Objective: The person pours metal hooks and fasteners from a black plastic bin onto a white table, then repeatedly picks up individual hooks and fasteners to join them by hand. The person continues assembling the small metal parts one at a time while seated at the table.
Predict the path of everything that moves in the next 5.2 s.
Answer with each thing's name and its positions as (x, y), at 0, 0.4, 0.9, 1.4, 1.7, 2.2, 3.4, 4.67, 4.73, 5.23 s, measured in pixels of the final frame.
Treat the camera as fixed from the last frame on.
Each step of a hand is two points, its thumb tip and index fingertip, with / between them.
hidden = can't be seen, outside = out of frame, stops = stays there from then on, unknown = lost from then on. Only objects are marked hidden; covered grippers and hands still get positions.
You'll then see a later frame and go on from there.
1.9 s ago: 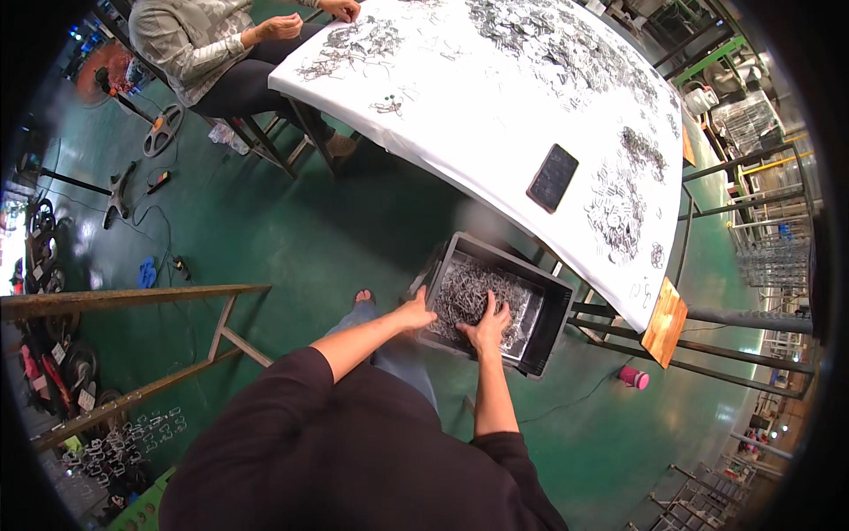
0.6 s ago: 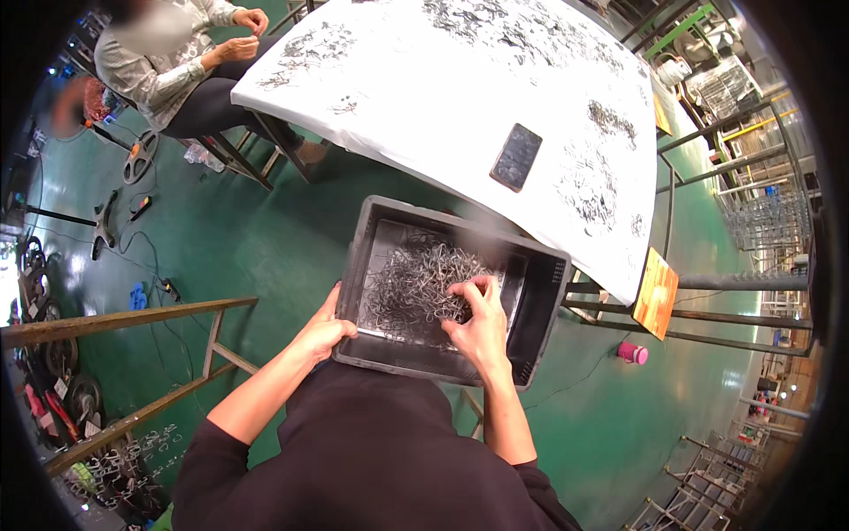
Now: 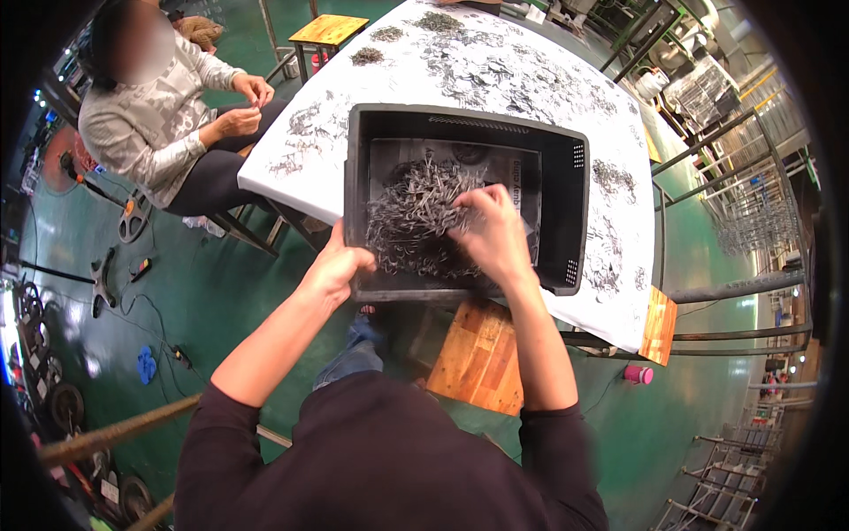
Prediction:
black plastic bin: (464, 202) (458, 130) (461, 125) (441, 100) (434, 85) (430, 101) (389, 69) (437, 67) (440, 64) (433, 100)
tangled clump of metal hooks: (427, 212) (438, 107) (452, 38) (451, 16) (435, 42) outside (440, 173) (437, 181) stops
left hand: (371, 262)/(364, 217) (373, 174)/(373, 145) (378, 150)/(380, 125) (361, 129)/(358, 100) (365, 121)/(362, 99) (360, 139)/(355, 112) (345, 128)/(319, 106) (342, 116)/(330, 82) (342, 111)/(333, 73) (375, 94)/(392, 67)
right hand: (459, 231)/(464, 204) (463, 121)/(475, 98) (489, 39)/(507, 21) (497, 7)/outside (477, 32)/(493, 15) outside (470, 171)/(481, 152) (516, 102)/(562, 103) (526, 98)/(573, 98) (508, 87)/(515, 81)

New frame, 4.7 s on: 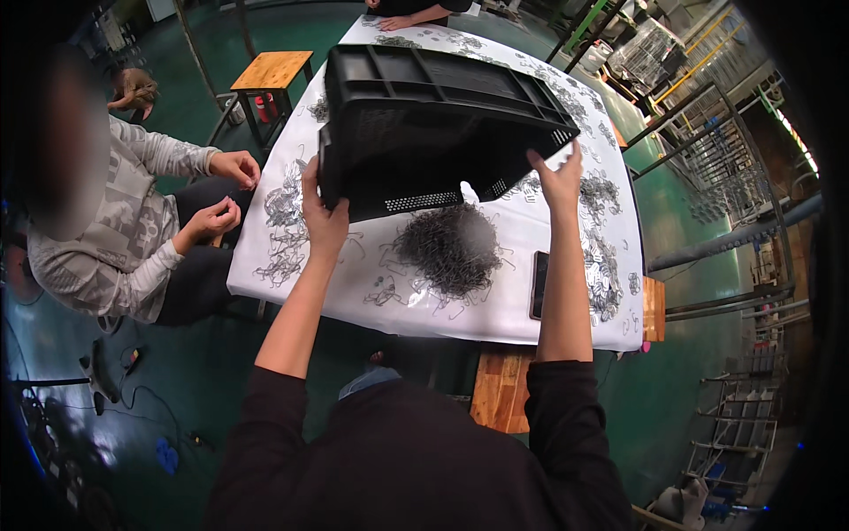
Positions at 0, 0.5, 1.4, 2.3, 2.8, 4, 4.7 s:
black plastic bin: (442, 130) (450, 187) (457, 118) (397, 117) (395, 118) (609, 362) (508, 510)
left hand: (341, 202)/(321, 158) (393, 199)/(421, 179) (335, 179)/(332, 124) (312, 187)/(285, 139) (314, 198)/(284, 150) (575, 302)/(599, 247) (588, 447)/(590, 439)
right hand: (530, 152)/(573, 142) (517, 150)/(518, 135) (426, 155)/(427, 148) (457, 173)/(459, 171) (406, 168)/(408, 160) (613, 447)/(616, 442) (462, 530)/(455, 529)

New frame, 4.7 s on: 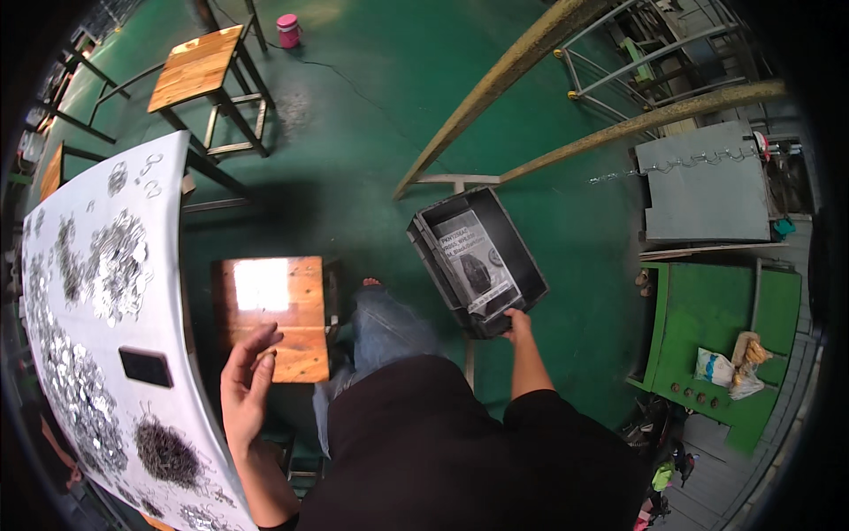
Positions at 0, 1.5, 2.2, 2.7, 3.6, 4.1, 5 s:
black plastic bin: (478, 262) (467, 204) (467, 204) (467, 204) hidden hidden hidden
black smartphone: (146, 366) (146, 366) (146, 366) (139, 368) (135, 346) (119, 376) (119, 376)
wooden-top stool: (272, 319) (272, 319) (296, 296) (216, 413) (216, 413) hidden hidden
left hand: (272, 356)/(269, 328) (327, 369)/(319, 350) (281, 449)/(273, 434) (231, 491)/(222, 478) (241, 497)/(231, 491) outside (348, 355)/(351, 350)
right hand: (506, 309)/(506, 309) (395, 252)/(399, 252) (348, 246)/(364, 241) (161, 363)/(132, 320) (148, 343)/(125, 307) (148, 397)/(116, 394) (166, 448)/(156, 461)

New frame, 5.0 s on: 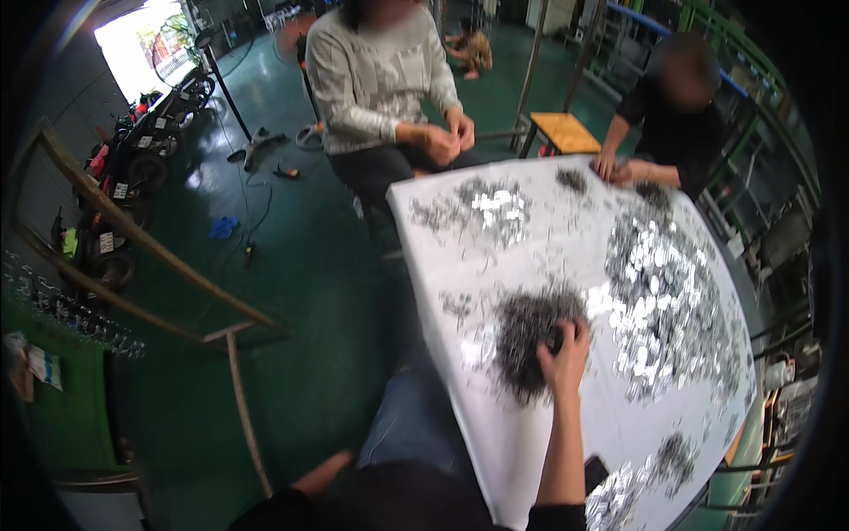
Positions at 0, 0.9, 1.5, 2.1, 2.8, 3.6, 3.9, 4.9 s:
tangled clump of metal hooks: (537, 340) (540, 335) (548, 299) (550, 287) stops
left hand: (356, 448)/(356, 449) (349, 452)/(349, 456) (359, 341)/(366, 335) (541, 422)/(565, 411) (462, 327)/(480, 317) (435, 310)/(451, 303) (353, 376)/(360, 368) (337, 471)/(338, 471)
right hand: (544, 348)/(560, 323) (535, 366)/(564, 335) (568, 288)/(582, 273) (615, 331)/(632, 320) (513, 274)/(517, 248) (485, 209)/(490, 197) (495, 257)/(488, 246) (514, 286)/(512, 280)

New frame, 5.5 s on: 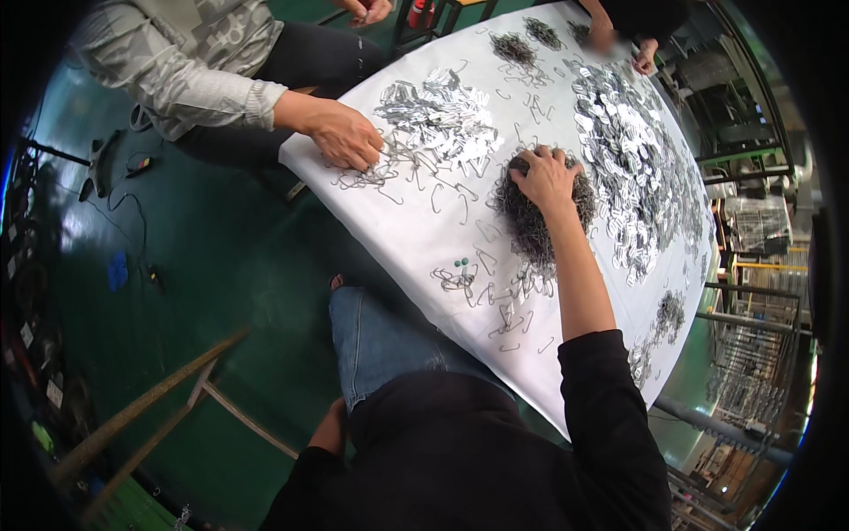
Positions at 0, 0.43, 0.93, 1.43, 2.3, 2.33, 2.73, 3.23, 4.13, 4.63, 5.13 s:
tangled clump of metal hooks: (544, 210) (557, 250) (562, 242) (565, 250) stops
pair of small green beads: (460, 262) (460, 262) (460, 262) (460, 262) (460, 262) (460, 262) (460, 262) (460, 243) (445, 237) (471, 243) (499, 250)
left hand: (356, 402)/(354, 401) (312, 317)/(309, 331) (525, 201)/(519, 170) (563, 221)/(557, 205) (410, 273)/(418, 262) (415, 273)/(421, 261) (461, 274)/(458, 253) (457, 247)/(459, 235) (439, 237)/(434, 228) (421, 219)/(414, 210) (501, 253)/(501, 242)
right hand: (517, 173)/(524, 157) (537, 205)/(544, 187) (532, 169)/(526, 146) (570, 197)/(565, 194) (460, 203)/(469, 200) (467, 204)/(475, 202) (495, 262)/(500, 263) (477, 269)/(480, 265) (476, 234)/(471, 224) (425, 221)/(429, 224) (502, 206)/(485, 217)

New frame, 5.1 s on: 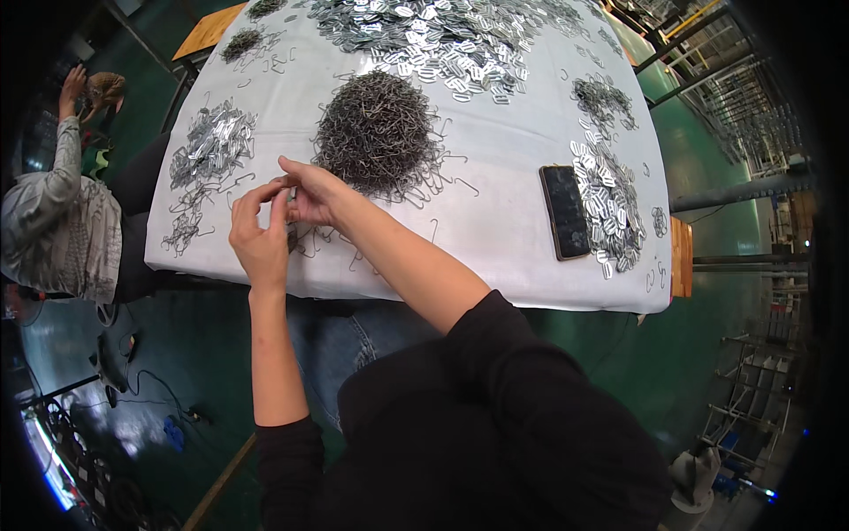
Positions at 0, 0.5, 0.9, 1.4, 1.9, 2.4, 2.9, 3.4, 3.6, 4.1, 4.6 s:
tangled clump of metal hooks: (375, 133) (375, 133) (375, 133) (365, 145) (385, 141) (397, 142) (404, 132) (414, 127) (411, 128) (417, 139) (427, 128)
left hand: (281, 199)/(275, 190) (235, 220)/(239, 205) (267, 241)/(265, 226) (383, 267)/(346, 234) (416, 238)/(394, 206) (413, 234)/(386, 202) (414, 150)/(356, 110) (429, 155)/(383, 107) (433, 151)/(390, 105) (435, 151)/(400, 110) (435, 146)/(400, 101)
right hand: (281, 160)/(275, 182) (647, 209)/(647, 222) (654, 258)/(655, 256) (359, 148)/(354, 125) (340, 160)/(343, 141) (372, 143)/(367, 132) (363, 86)/(369, 85) (394, 79)/(387, 74) (380, 74)/(375, 65) (369, 122)/(371, 122) (374, 99)/(379, 84)

